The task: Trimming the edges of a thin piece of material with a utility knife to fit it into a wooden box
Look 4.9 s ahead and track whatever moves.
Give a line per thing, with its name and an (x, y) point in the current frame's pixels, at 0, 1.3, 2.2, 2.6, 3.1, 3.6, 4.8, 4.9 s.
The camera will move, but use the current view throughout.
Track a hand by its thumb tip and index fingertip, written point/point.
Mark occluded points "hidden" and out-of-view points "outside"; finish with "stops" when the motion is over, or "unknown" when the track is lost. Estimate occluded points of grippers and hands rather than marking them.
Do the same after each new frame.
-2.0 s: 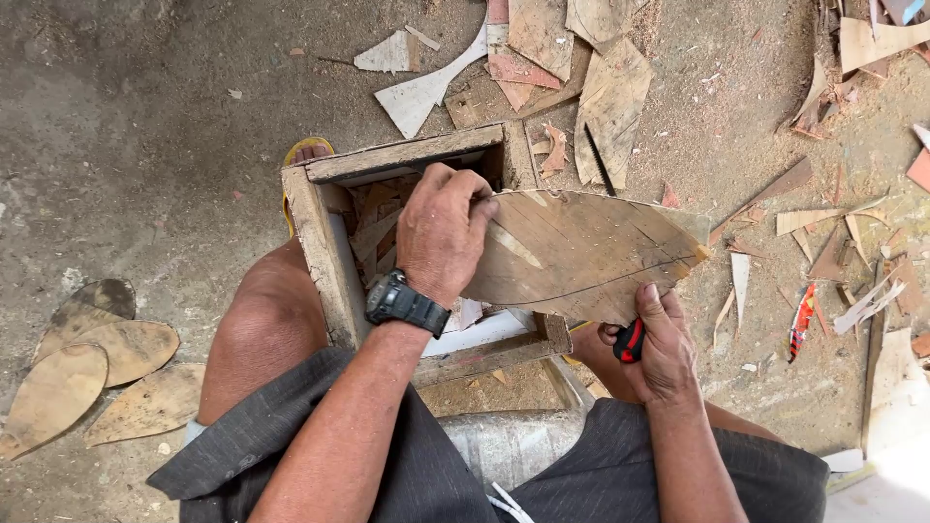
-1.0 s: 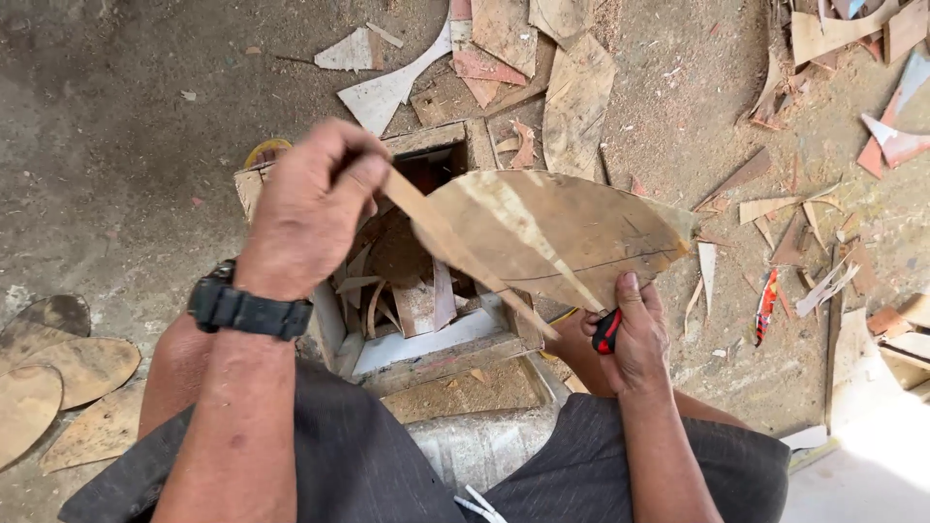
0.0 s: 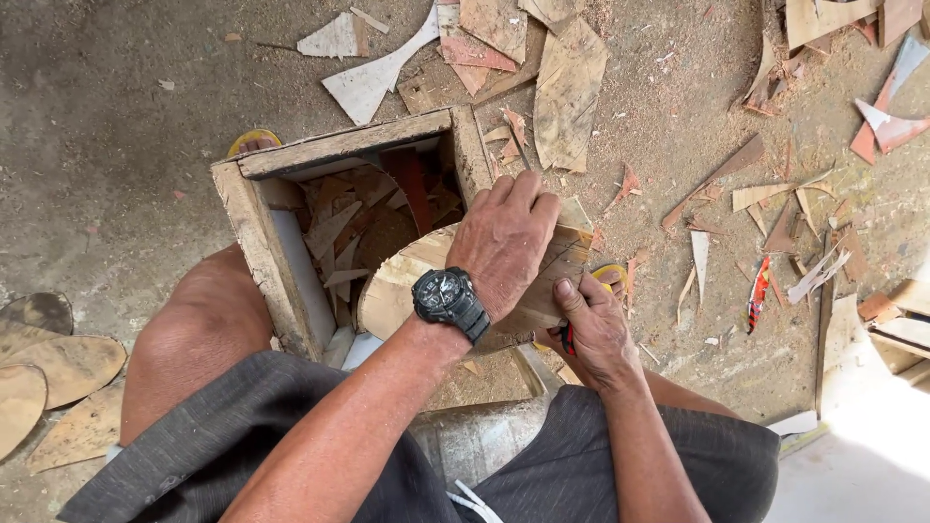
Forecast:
leaf-shaped thin plywood piece: (480, 283) (484, 283) (533, 238) (474, 299) stops
small saw with red and black handle: (567, 337) (566, 336) (597, 321) (603, 270) (577, 259) (541, 298) (527, 282) (521, 280)
left hand: (546, 221)/(544, 216) (543, 254)/(529, 238) (448, 200)/(408, 144) (504, 264)/(479, 256) (480, 231)/(457, 195) (494, 206)/(475, 220) stops
right hand: (558, 278)/(553, 294) (554, 275)/(545, 288) (622, 261)/(607, 266) (592, 260)/(600, 233) (570, 299)/(587, 254) (531, 335)/(562, 285) (519, 318)/(539, 273) (514, 313)/(531, 269)

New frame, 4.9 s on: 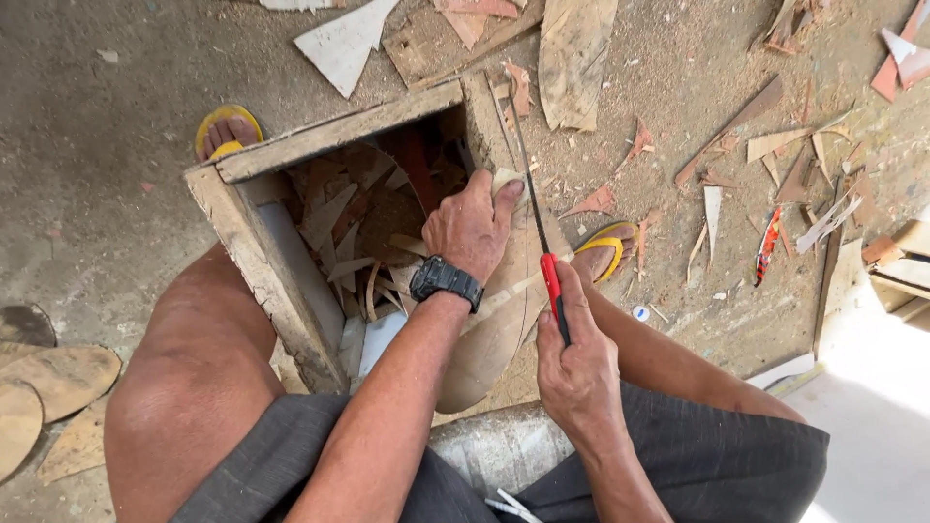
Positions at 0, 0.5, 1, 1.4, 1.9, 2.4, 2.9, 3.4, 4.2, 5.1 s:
leaf-shaped thin plywood piece: (491, 293) (494, 293) (499, 292) (498, 292) (497, 288) (502, 289) (501, 292) (503, 288) (506, 289) (512, 285)
small saw with red and black handle: (551, 276) (558, 266) (579, 276) (567, 295) (562, 281) (557, 268) (552, 245) (569, 280) (558, 257) (565, 269)
left hand: (515, 183)/(485, 206) (516, 181)/(487, 203) (503, 180)/(484, 201) (505, 179)/(483, 200) (508, 175)/(491, 201) (508, 176)/(492, 202) (526, 199)/(499, 204) (516, 207)/(489, 212) (522, 210)/(501, 207) (515, 194)/(493, 203)
right hand: (546, 313)/(560, 262) (554, 307)/(568, 251) (571, 324)/(594, 264) (563, 341)/(583, 284) (562, 321)/(572, 266) (541, 286)/(548, 234) (548, 280)/(556, 228) (569, 322)/(582, 267) (553, 294)/(558, 236) (560, 304)/(568, 249)

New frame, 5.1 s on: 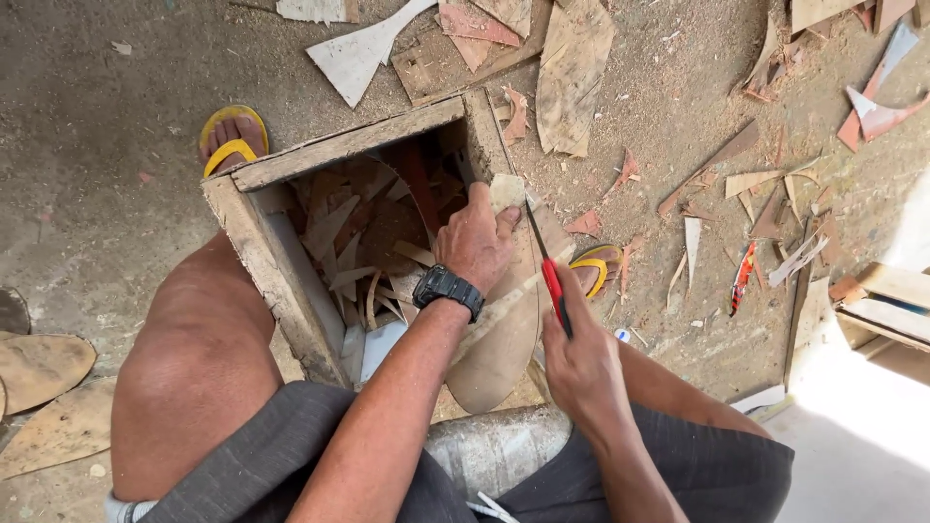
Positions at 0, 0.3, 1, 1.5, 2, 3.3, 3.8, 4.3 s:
leaf-shaped thin plywood piece: (500, 293) (498, 296) (498, 290) (495, 292) (497, 285) (499, 286) (498, 268) (502, 269)
small saw with red and black handle: (552, 278) (542, 251) (542, 246) (533, 221) (562, 304) (539, 239) (578, 327) (560, 295)
right hand: (546, 310)/(556, 259) (540, 288)/(542, 236) (536, 276)/(537, 227) (516, 251)/(528, 201) (562, 346)/(572, 286) (535, 269)/(538, 222) (576, 371)/(585, 307) (557, 339)/(566, 275)

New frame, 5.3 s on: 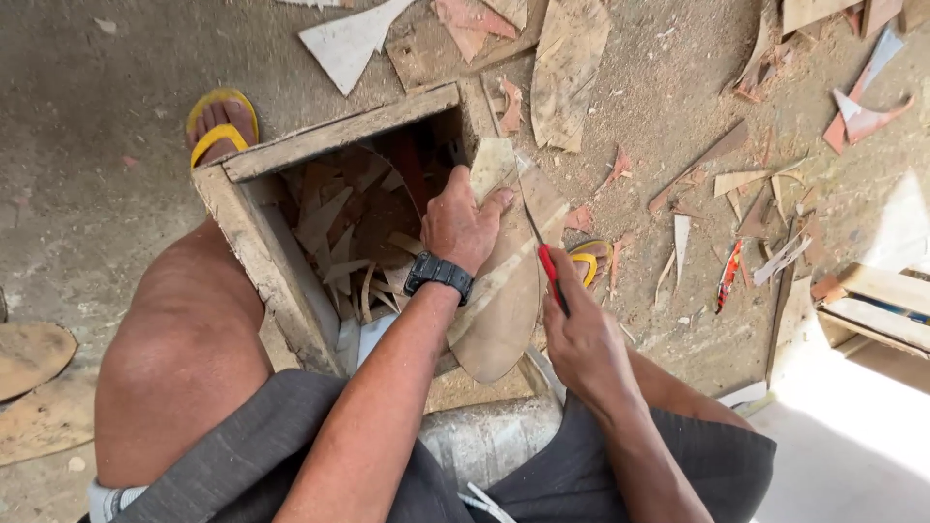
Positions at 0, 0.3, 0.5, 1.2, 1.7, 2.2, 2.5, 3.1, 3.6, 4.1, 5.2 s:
small saw with red and black handle: (548, 263) (553, 248) (547, 242) (554, 250) (544, 246) (588, 325) (548, 252) (548, 256) (579, 310) (581, 321) (549, 267)
left hand: (509, 194)/(480, 195) (525, 210)/(475, 170) (521, 215)/(469, 176) (518, 207)/(478, 187) (513, 209)/(470, 175) (513, 207)/(468, 191) (516, 211)/(474, 188) (518, 212)/(477, 189) (512, 208)/(467, 190) (514, 210)/(475, 187) (512, 208)/(459, 164)
right hand: (543, 303)/(543, 242) (558, 283)/(560, 233) (547, 280)/(552, 228) (551, 281)/(553, 228) (537, 287)/(540, 232) (588, 372)/(599, 312) (546, 287)/(546, 232) (543, 289)/(546, 235) (581, 353)/(584, 296) (580, 361)/(582, 293) (547, 308)/(548, 251)

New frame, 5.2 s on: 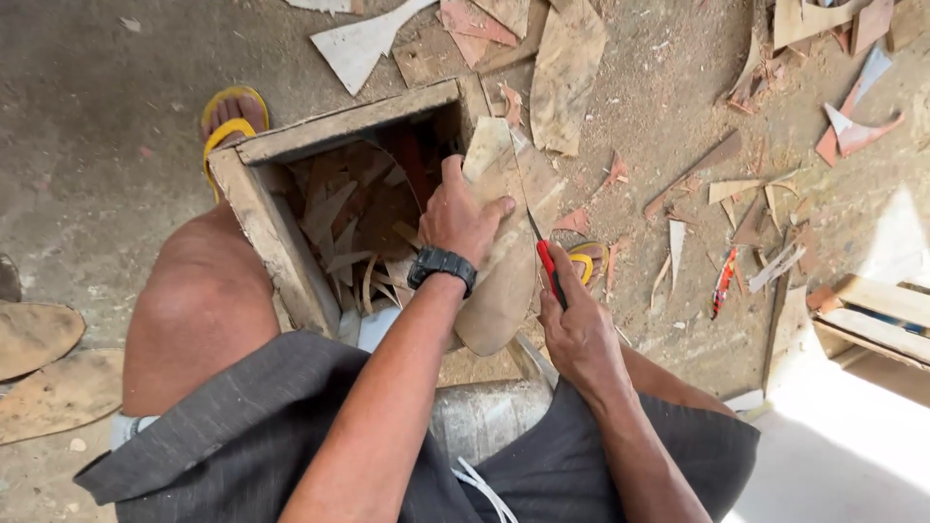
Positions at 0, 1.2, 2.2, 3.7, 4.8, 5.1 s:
small saw with red and black handle: (546, 257) (556, 265) (573, 300) (565, 274) (569, 307) (549, 271)
left hand: (512, 201)/(463, 159) (525, 237)/(462, 147) (523, 230)/(459, 148) (522, 234)/(457, 153) stops
right hand: (543, 296)/(546, 242) (557, 303)/(556, 249) (576, 338)/(582, 285) (566, 311)/(573, 260) (568, 347)/(573, 294) (550, 305)/(548, 255)

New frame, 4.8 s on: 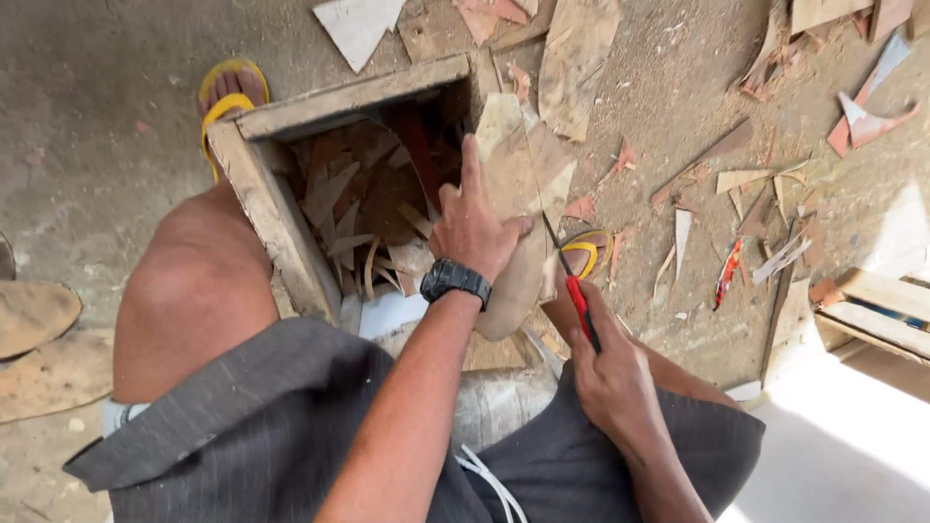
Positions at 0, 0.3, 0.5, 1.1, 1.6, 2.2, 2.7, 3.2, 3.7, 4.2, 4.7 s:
small saw with red and black handle: (577, 295) (557, 257) (557, 249) (592, 310) (560, 251) (557, 250) (574, 285) (596, 319) (557, 253) (589, 292) (579, 310)
left hand: (530, 222)/(467, 136) (527, 223)/(464, 136) (524, 212)/(453, 128) (532, 215)/(454, 131) (533, 222)/(457, 134) (531, 220)/(453, 136) (535, 216)/(453, 136) (532, 220)/(452, 135) (531, 219)/(452, 136) (530, 219)/(452, 138) (525, 220)/(443, 145)
right hand: (576, 336)/(582, 282) (558, 293)/(557, 241) (554, 281)/(558, 230) (594, 357)/(601, 296) (564, 290)/(563, 232) (561, 281)/(559, 232) (568, 317)/(576, 267) (600, 362)/(600, 300) (561, 285)/(559, 239) (590, 333)/(598, 279) (579, 349)/(585, 297)

